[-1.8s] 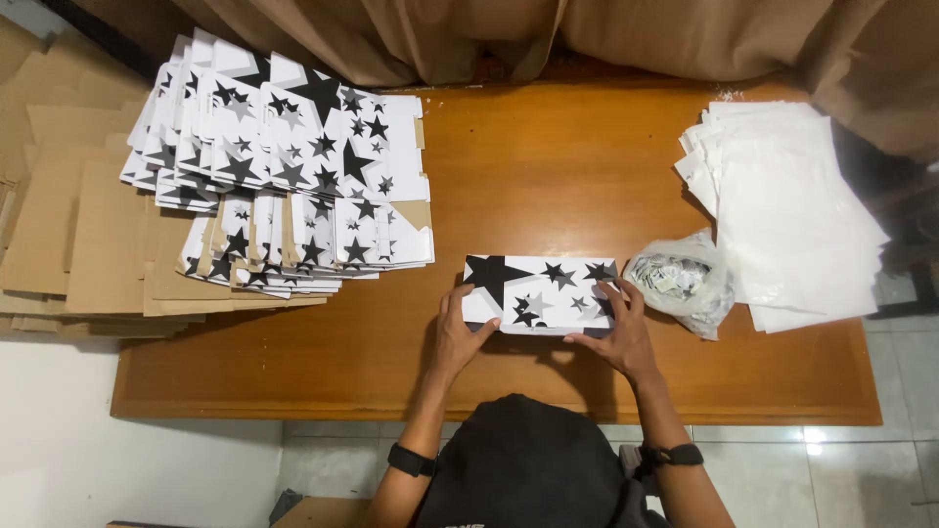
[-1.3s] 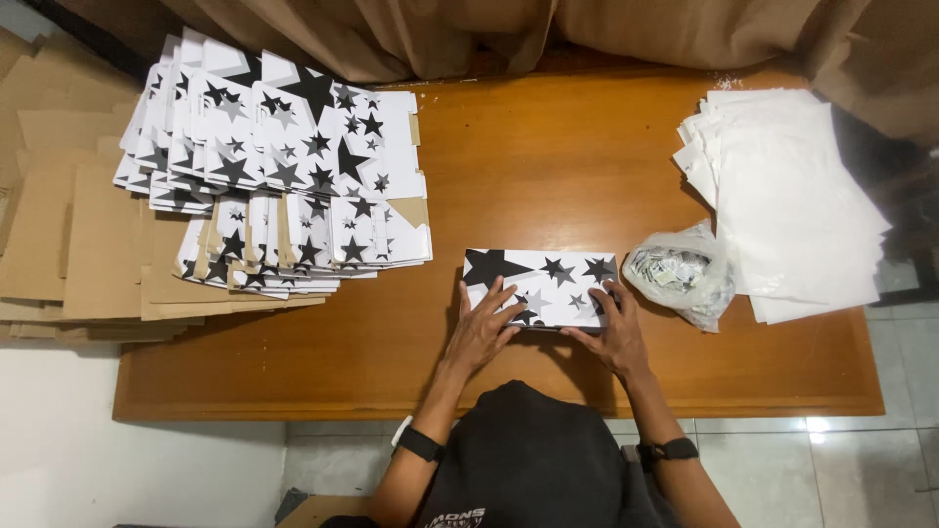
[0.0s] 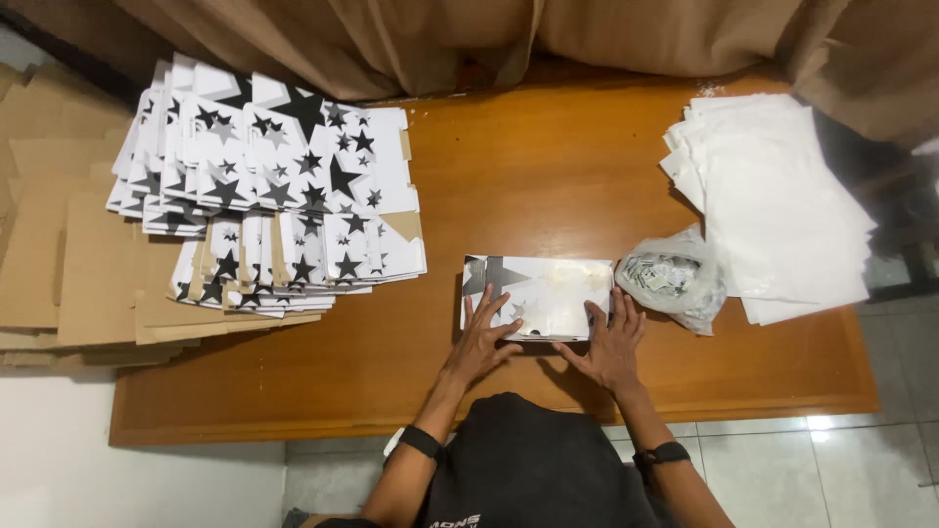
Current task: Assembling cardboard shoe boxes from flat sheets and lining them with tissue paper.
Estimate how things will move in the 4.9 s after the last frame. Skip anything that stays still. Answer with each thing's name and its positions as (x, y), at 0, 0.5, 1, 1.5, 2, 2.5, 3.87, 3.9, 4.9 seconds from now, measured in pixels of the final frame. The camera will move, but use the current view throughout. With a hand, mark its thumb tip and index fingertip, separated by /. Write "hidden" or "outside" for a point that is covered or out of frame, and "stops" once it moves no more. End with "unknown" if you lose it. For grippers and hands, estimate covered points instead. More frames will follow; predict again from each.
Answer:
star-patterned shoe box: (537, 299) (542, 291) (534, 296) (538, 323) (481, 391) outside hidden hidden hidden
left hand: (520, 350)/(524, 327) (491, 314)/(512, 307) (517, 331)/(484, 303) (579, 404)/(515, 354) (529, 468)/(475, 451) outside unknown
right hand: (556, 346)/(590, 302) (561, 359)/(581, 318) (582, 346)/(603, 300) (592, 386)/(586, 320) (563, 425)/(539, 377) outside unknown

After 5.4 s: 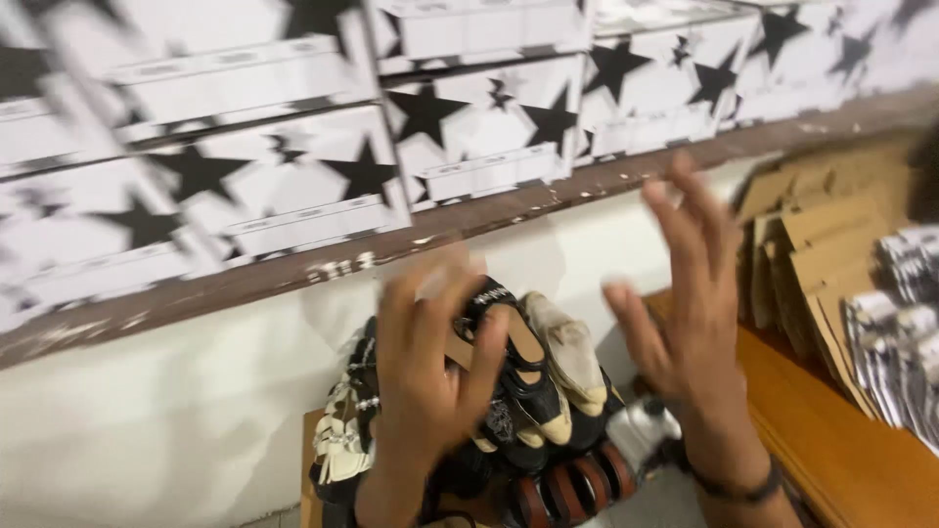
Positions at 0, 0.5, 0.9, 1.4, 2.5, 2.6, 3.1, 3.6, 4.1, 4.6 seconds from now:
left hand: (500, 313)/(476, 270) (725, 507)/(716, 480) outside/(901, 504) outside (917, 395)/(906, 381) (917, 396)/(908, 383) outside/(911, 346) outside outside outside
right hand: (608, 278)/(657, 186) (773, 510)/(801, 467) outside outside (912, 405)/outside (913, 413)/outside outside outside outside outside

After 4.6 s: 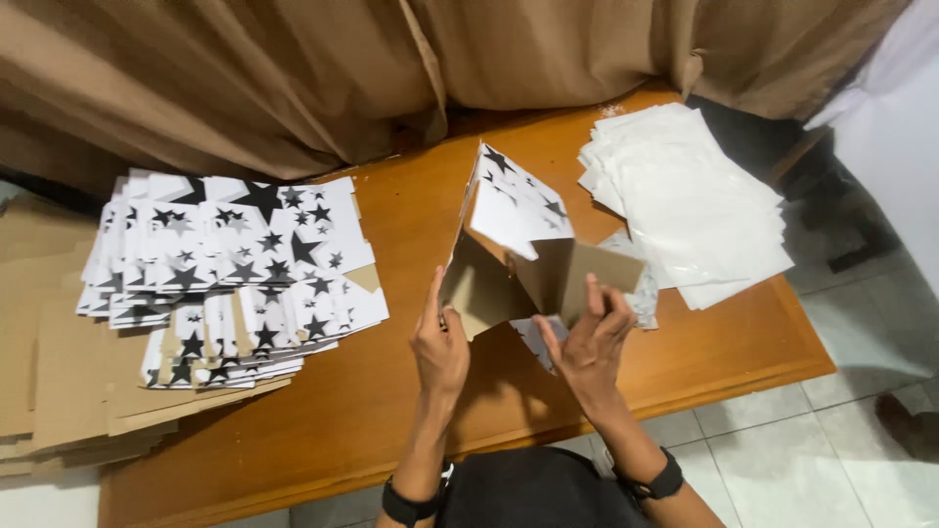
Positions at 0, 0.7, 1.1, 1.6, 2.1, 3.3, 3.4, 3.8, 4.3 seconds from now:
star-patterned shoe box: (521, 249) (487, 309) (499, 295) (503, 295) (498, 293) (489, 293) stops
left hand: (446, 303)/(435, 263) (399, 321)/(389, 304) (406, 310)/(399, 294) (435, 315)/(425, 294) (490, 325)/(446, 275) (497, 324)/(477, 298) (502, 329)/(478, 299) (508, 356)/(479, 307) (450, 300)/(415, 285)
right hand: (534, 320)/(586, 279) (545, 293)/(570, 244) (547, 259)/(543, 252) (533, 287)/(538, 262) (521, 321)/(531, 255) (505, 349)/(510, 282) (505, 351)/(508, 284) (503, 345)/(508, 283) (515, 332)/(506, 276)

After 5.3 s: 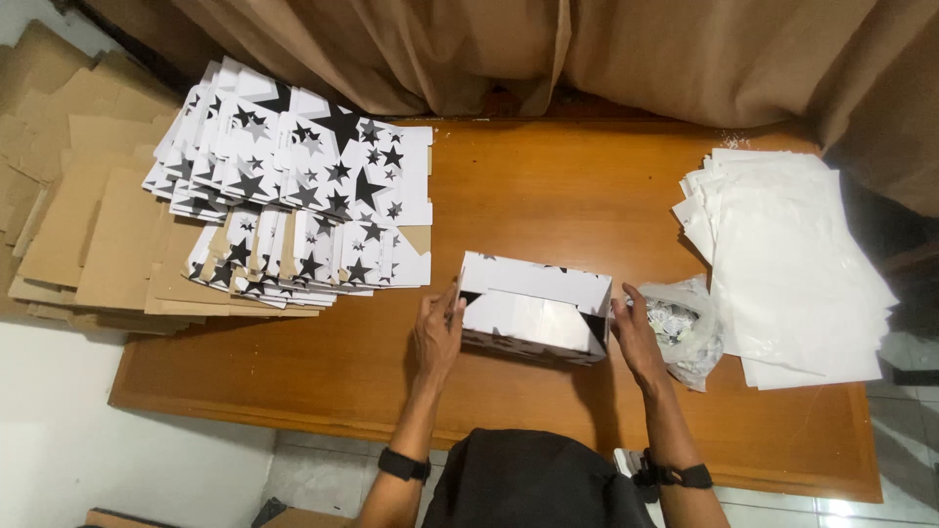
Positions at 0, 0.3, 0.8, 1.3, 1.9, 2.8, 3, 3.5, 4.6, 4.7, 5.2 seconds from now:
star-patterned shoe box: (534, 305) (535, 315) (533, 317) (535, 318) (536, 316) (536, 316) (536, 316) (538, 318) (534, 319) (534, 319) (540, 285)
left hand: (463, 302)/(455, 286) (475, 332)/(461, 306) (484, 346)/(481, 309) (483, 346)/(489, 308) (487, 345)/(491, 308) (489, 345)/(491, 310) (487, 349)/(492, 314) (479, 351)/(495, 320) (499, 344)/(450, 307) (499, 342)/(452, 307) (493, 318)/(447, 290)
right hand: (623, 299)/(630, 288) (571, 361)/(603, 301) (583, 360)/(584, 310) (586, 358)/(580, 314) (592, 362)/(576, 316) (570, 344)/(573, 311) (569, 343)/(599, 295) (570, 344)/(599, 299) (571, 346)/(622, 304) (568, 349)/(621, 304) (578, 323)/(631, 294)

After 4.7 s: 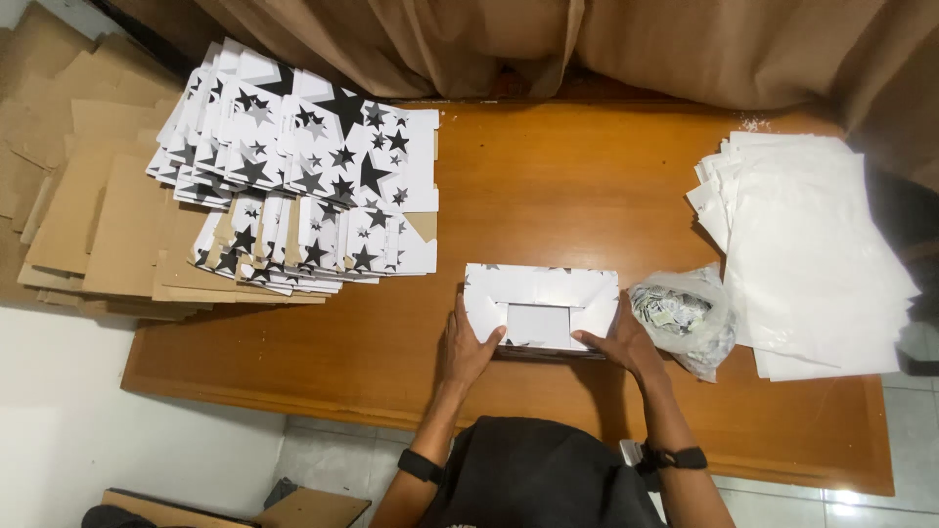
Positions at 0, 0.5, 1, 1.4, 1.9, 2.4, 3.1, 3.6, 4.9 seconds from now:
star-patterned shoe box: (540, 309) (547, 276) (548, 263) (544, 296) (537, 311) (543, 296) (544, 291) (547, 320) (542, 311)
left hand: (504, 332)/(457, 297) (499, 309)/(452, 280) (477, 304)/(451, 279) (478, 341)/(452, 316) (442, 296)/(454, 288) (473, 331)/(488, 343) (486, 259)/(465, 240) (471, 338)/(464, 327) (468, 319)/(465, 290)
right hand: (575, 340)/(630, 295) (586, 315)/(640, 285) (627, 297)/(648, 281) (608, 342)/(635, 320) (603, 357)/(623, 345) (586, 344)/(612, 285) (596, 334)/(618, 315) (610, 322)/(642, 301) (611, 330)/(620, 290)

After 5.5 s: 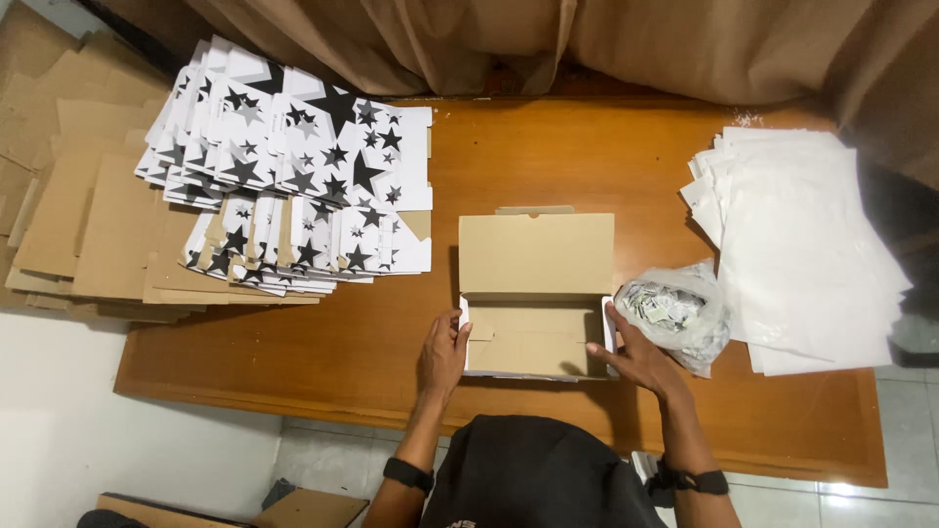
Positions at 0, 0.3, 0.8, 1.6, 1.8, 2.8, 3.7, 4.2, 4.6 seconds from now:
white tissue paper sheet: (807, 246) (807, 246) (807, 246) (807, 246) (807, 246) (807, 246) (792, 256) (830, 305) (689, 335)
left hand: (470, 325)/(458, 308) (496, 360)/(463, 315) (491, 344)/(466, 306) (472, 406)/(481, 385) (479, 422)/(491, 400) (756, 375)/(741, 351) (758, 371)/(763, 340) (784, 328)/(811, 322) (633, 344)/(649, 333)
right hand: (593, 346)/(612, 303) (586, 379)/(616, 300) (585, 351)/(619, 302) (595, 445)/(639, 408) (591, 473)/(639, 436) (799, 406)/(834, 380) (777, 358)/(777, 348) (875, 373)/(858, 337) (754, 369)/(739, 346)

